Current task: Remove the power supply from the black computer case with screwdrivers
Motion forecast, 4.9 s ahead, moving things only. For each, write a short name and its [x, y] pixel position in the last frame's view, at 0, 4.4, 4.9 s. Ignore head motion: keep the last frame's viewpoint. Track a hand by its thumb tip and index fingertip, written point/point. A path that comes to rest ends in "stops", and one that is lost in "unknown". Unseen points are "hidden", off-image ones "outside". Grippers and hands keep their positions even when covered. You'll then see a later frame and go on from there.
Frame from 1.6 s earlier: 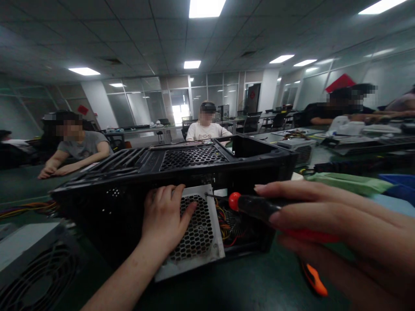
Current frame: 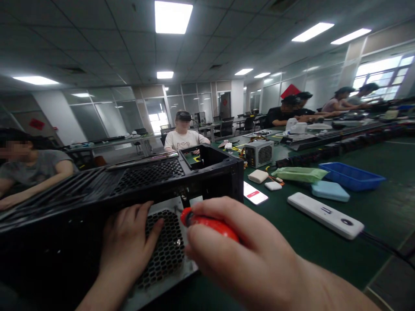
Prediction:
red and black screwdriver: [207, 225] hidden [219, 196]

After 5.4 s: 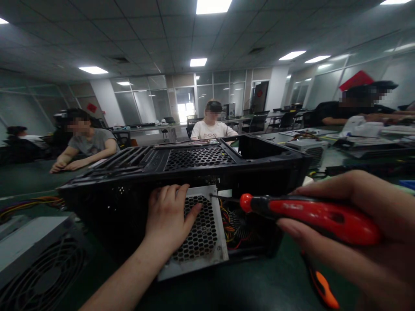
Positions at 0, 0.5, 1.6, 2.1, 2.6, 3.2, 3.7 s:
red and black screwdriver: [302, 211] [293, 222] [302, 233] [299, 235] [295, 238] [276, 223] [278, 200]
right hand: [279, 213]/[293, 191] [328, 245]/[287, 227] [308, 243]/[285, 214] unknown

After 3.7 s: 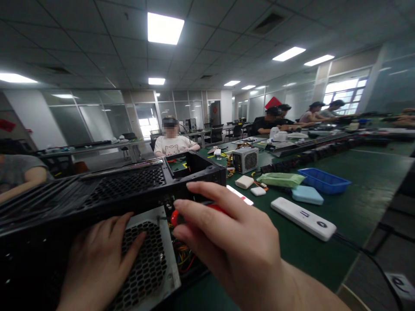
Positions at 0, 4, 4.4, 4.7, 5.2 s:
red and black screwdriver: [176, 217] [191, 265] [186, 253] [200, 256] [192, 226]
right hand: [180, 225]/[177, 211] [192, 283]/[182, 251] [176, 297]/[181, 286] [184, 276]/[191, 248] [215, 257]/[179, 240]

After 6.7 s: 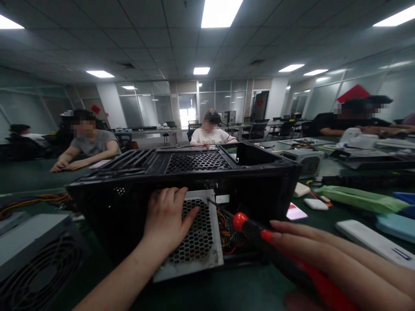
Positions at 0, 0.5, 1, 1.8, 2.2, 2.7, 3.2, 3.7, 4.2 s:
red and black screwdriver: [268, 223] [267, 218] [266, 221] [264, 226] [282, 232] [267, 224] [271, 220] [275, 229] [273, 239]
left hand: [191, 203]/[185, 191] [191, 203]/[186, 191] [190, 203]/[184, 191] [190, 204]/[181, 192] [186, 205]/[181, 192] [190, 204]/[182, 192] [183, 206]/[181, 193] stops

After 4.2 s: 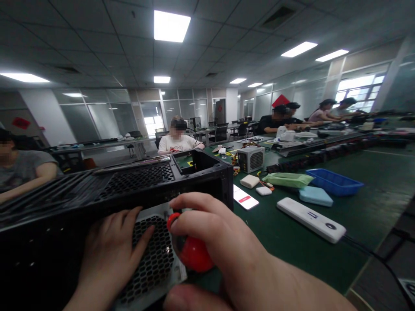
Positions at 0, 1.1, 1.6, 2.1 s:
red and black screwdriver: [188, 246] hidden hidden [211, 215]
left hand: [142, 224]/[139, 212] [150, 220]/[143, 208] stops

